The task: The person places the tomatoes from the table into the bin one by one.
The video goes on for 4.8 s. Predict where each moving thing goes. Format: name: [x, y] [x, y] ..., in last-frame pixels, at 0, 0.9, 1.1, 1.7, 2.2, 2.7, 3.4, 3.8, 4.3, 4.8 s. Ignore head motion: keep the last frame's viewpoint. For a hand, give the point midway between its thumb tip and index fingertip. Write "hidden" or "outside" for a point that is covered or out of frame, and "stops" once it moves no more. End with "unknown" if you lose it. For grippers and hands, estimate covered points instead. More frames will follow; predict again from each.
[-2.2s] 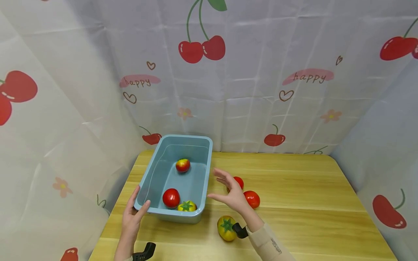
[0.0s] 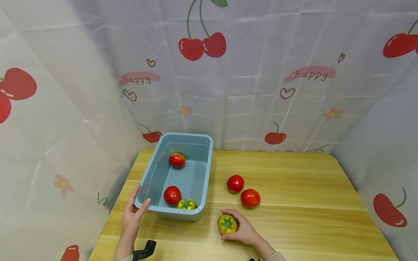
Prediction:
yellow-topped tomato with green stem: [227, 225] [228, 216] [230, 213] [232, 208] [233, 205] [232, 196] [214, 182] [203, 179] [195, 180] [193, 183]
right hand: [224, 223] [226, 214] [227, 210] [229, 205] [229, 202] [228, 194] [210, 181] [199, 177] [191, 179] [189, 181]

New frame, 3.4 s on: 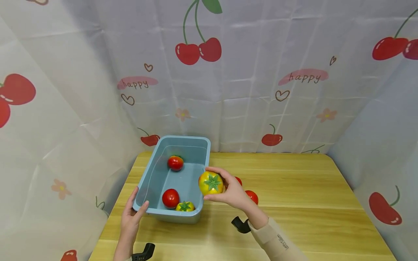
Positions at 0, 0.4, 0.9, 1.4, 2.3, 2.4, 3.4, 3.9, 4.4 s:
yellow-topped tomato with green stem: [211, 183] [201, 180] [193, 182] [191, 185] [178, 183] stops
right hand: [207, 182] [196, 179] [189, 181] [187, 183] [206, 171] [209, 170] [233, 174] [240, 181] [242, 186]

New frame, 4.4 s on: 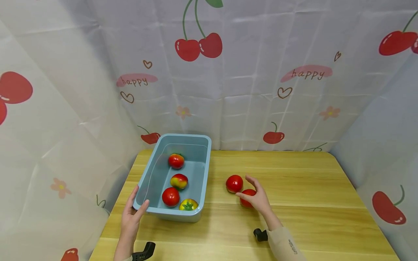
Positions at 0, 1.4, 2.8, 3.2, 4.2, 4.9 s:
orange-red tomato: [248, 198] [249, 196] [248, 185] [248, 181] [235, 173] [219, 171]
right hand: [244, 185] [248, 191] [247, 178] [246, 174] [235, 165] [219, 163]

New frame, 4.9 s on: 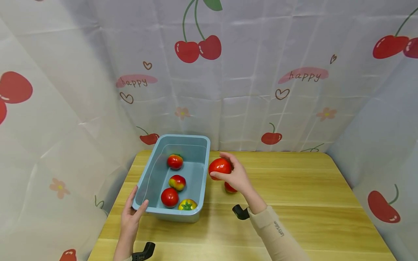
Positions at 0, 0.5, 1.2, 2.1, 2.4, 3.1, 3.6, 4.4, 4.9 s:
orange-red tomato: [220, 169] [209, 170] [198, 174] [193, 179] stops
right hand: [218, 163] [206, 165] [195, 171] [216, 163] [222, 163] [227, 165] unknown

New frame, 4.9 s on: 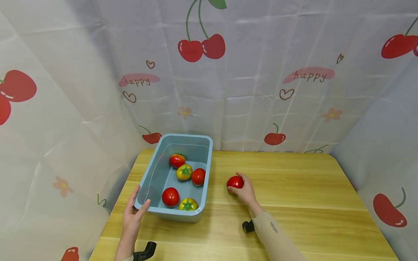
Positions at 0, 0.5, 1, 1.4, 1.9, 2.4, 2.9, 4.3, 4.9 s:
deep red tomato: [235, 184] [236, 184] [235, 179] [234, 176] [232, 171] [230, 166] [225, 164] [203, 169] [195, 174]
right hand: [235, 180] [235, 179] [235, 175] [233, 171] [231, 166] [228, 161] [224, 159] [201, 162] [194, 169]

